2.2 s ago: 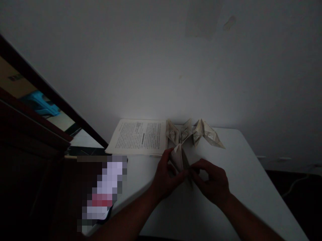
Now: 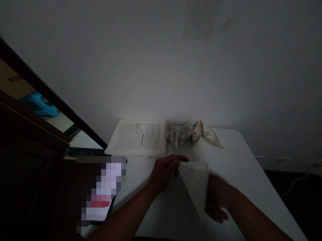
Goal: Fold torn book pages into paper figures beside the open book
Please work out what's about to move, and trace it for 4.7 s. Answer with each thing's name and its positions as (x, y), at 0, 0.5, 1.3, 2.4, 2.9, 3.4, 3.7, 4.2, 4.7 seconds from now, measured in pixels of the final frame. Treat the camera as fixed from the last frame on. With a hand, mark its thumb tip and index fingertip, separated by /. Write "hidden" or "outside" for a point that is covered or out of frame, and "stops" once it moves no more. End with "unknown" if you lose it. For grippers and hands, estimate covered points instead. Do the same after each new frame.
folded printed book page: (196, 183) (197, 183) (184, 163) (183, 157) (182, 161) (182, 164) (183, 165) (183, 174) (184, 177)
left hand: (179, 160)/(186, 161) (181, 161)/(187, 162) (167, 151)/(172, 152) (170, 155)/(173, 153) (183, 169)/(181, 162) (183, 168)/(183, 162) (181, 170)/(179, 157) (188, 176)/(184, 163) (188, 177)/(187, 172)
right hand: (193, 181)/(204, 209) (190, 177)/(195, 202) (204, 182)/(200, 165) (200, 166)/(201, 168) (198, 167)/(200, 162) (196, 171)/(197, 162) (198, 168)/(198, 162) (194, 170)/(195, 166) (194, 169)/(195, 166)

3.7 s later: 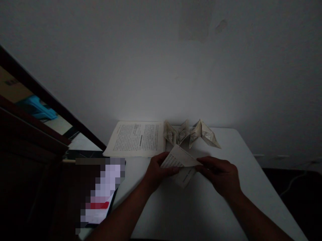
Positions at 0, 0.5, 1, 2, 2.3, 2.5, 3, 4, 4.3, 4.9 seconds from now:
folded printed book page: (181, 165) (182, 174) (182, 178) (182, 176) (186, 171) (186, 169) (189, 166) (182, 181) stops
left hand: (179, 171)/(177, 157) (186, 177)/(183, 163) (187, 178)/(185, 172) (186, 173)/(183, 169) (181, 171)/(179, 168) (179, 168)/(176, 165) (177, 168)/(170, 163) (181, 166)/(177, 172) (179, 165)/(171, 175) (177, 163)/(168, 174)
right hand: (196, 168)/(196, 162) (192, 169)/(193, 166) (192, 169)/(193, 166) (190, 167)/(190, 170) (195, 162)/(195, 165) (198, 160)/(198, 162) (200, 158)/(200, 161) (190, 170)/(190, 174) (191, 170)/(191, 175) (192, 169)/(194, 174)

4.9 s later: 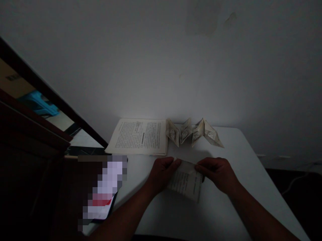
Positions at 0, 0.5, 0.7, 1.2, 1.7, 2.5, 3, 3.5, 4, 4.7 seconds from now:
left hand: (180, 161)/(171, 172) (177, 158)/(171, 171) (178, 160)/(171, 173) (185, 168)/(179, 173) (181, 162)/(177, 171) (179, 158)/(173, 170) (188, 173)/(184, 175) (183, 172)/(176, 154) (182, 171)/(187, 165) (183, 184)/(188, 166)
right hand: (195, 167)/(196, 172) (195, 168)/(195, 172) (195, 168)/(195, 172) (193, 169)/(194, 174) (194, 169)/(192, 169) (194, 166)/(191, 167) (194, 165)/(191, 168) (195, 167)/(197, 170) (197, 169)/(193, 170) (191, 173)/(191, 172)

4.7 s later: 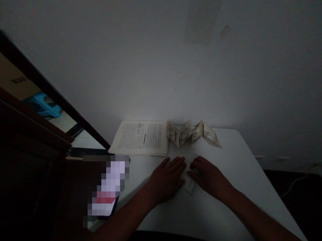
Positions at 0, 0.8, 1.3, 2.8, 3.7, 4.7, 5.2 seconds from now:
folded printed book page: (186, 177) (186, 177) (188, 179) (183, 175) (178, 163) (180, 171) (183, 170)
left hand: (184, 183)/(188, 165) (190, 202)/(188, 165) (193, 205)/(191, 169) (176, 222)/(172, 177) (172, 201)/(171, 176) (181, 211)/(185, 193) (186, 208)/(189, 182)
right hand: (191, 172)/(191, 171) (195, 193)/(192, 170) (194, 193)/(191, 169) (192, 189)/(190, 169) (171, 172)/(187, 163) (192, 180)/(194, 162) (193, 177)/(193, 162)

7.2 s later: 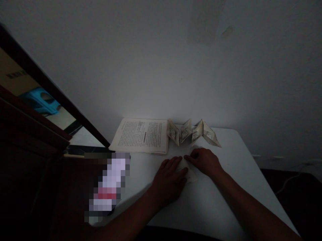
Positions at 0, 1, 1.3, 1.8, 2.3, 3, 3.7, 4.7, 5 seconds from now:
folded printed book page: (186, 169) (186, 171) (187, 173) (184, 174) (186, 175) (182, 176) stops
left hand: (184, 180)/(188, 171) (184, 180)/(188, 170) (184, 183)/(189, 175) (180, 175)/(181, 167) (187, 180)/(184, 161) (175, 173)/(178, 160) (177, 201)/(178, 176) (170, 178)/(169, 179) (169, 174)/(166, 177)
right hand: (186, 156)/(191, 160) (193, 172)/(197, 174) (192, 164)/(193, 164) (192, 180)/(194, 183) (188, 167)/(191, 171) (193, 175)/(191, 172) (193, 194)/(189, 181) (198, 184)/(194, 182) (196, 179)/(196, 181)

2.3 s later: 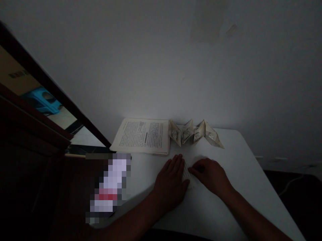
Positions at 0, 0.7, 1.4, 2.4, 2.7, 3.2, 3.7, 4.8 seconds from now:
folded printed book page: (188, 176) (184, 177) (183, 180) (183, 179) (184, 179) (184, 180) stops
left hand: (189, 182)/(186, 162) (177, 174)/(180, 161) (179, 203)/(180, 177) (171, 180)/(170, 180) (170, 175)/(168, 178) (171, 171)/(169, 174) (172, 172)/(169, 173) (179, 172)/(183, 163)
right hand: (190, 168)/(193, 172) (195, 177)/(193, 173) (195, 196)/(191, 183) (200, 185)/(196, 183) (198, 180)/(198, 182) (195, 174)/(199, 181) (194, 171)/(198, 176) (194, 171)/(199, 177)

